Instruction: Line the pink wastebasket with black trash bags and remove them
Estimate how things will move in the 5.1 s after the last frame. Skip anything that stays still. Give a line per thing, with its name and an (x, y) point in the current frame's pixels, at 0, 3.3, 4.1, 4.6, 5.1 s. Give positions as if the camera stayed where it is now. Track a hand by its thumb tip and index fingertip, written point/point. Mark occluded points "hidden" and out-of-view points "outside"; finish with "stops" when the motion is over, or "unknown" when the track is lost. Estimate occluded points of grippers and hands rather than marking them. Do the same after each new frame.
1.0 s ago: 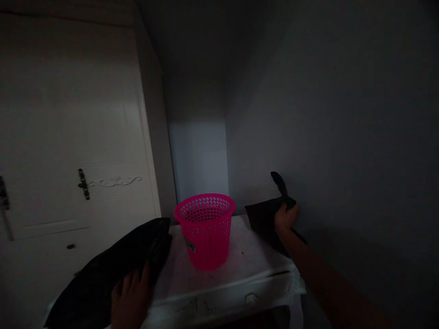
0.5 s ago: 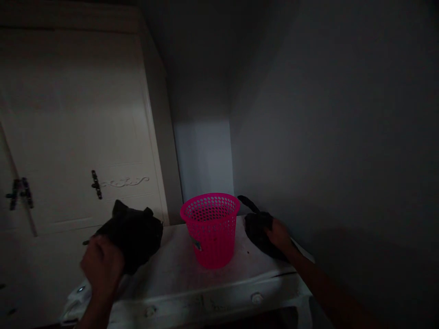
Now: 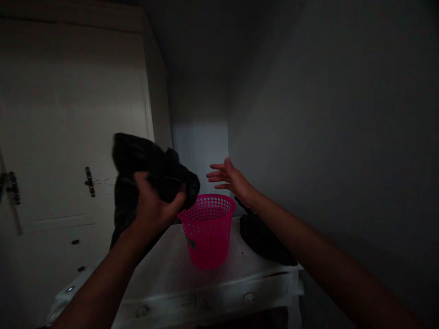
open black trash bag: (147, 183) (208, 222) stops
left hand: (183, 189)/(161, 171) (181, 229)/(176, 223) (187, 259)/(187, 260) stops
right hand: (222, 161)/(208, 168) (244, 218)/(238, 218) (243, 245)/(241, 249) stops

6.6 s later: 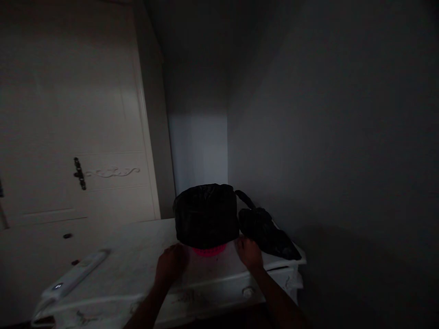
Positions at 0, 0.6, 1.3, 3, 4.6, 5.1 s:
open black trash bag: (206, 216) (206, 216) (206, 216) (206, 216) (183, 172) (159, 214)
left hand: (183, 252)/(182, 253) (182, 252)/(184, 252) (182, 266)/(190, 255) (166, 245)/(165, 242) (179, 173)/(153, 157) unknown
right hand: (241, 240)/(239, 243) (241, 241)/(239, 245) (241, 243)/(240, 239) (243, 228)/(240, 233) (165, 152)/(163, 153) (227, 164)/(227, 169)

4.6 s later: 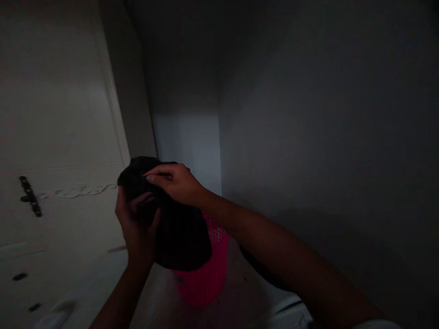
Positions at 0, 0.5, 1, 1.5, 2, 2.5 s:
open black trash bag: (170, 218) (140, 268) (118, 303) (89, 309) stops
knotted black trash bag: (264, 270) (264, 270) (271, 254) (227, 181) (183, 217) (194, 238)
right hand: (144, 178)/(140, 179) (228, 182)/(228, 186) (263, 226)/(260, 224) (235, 138)/(238, 136) (196, 177)/(198, 176) (204, 227)/(204, 217)

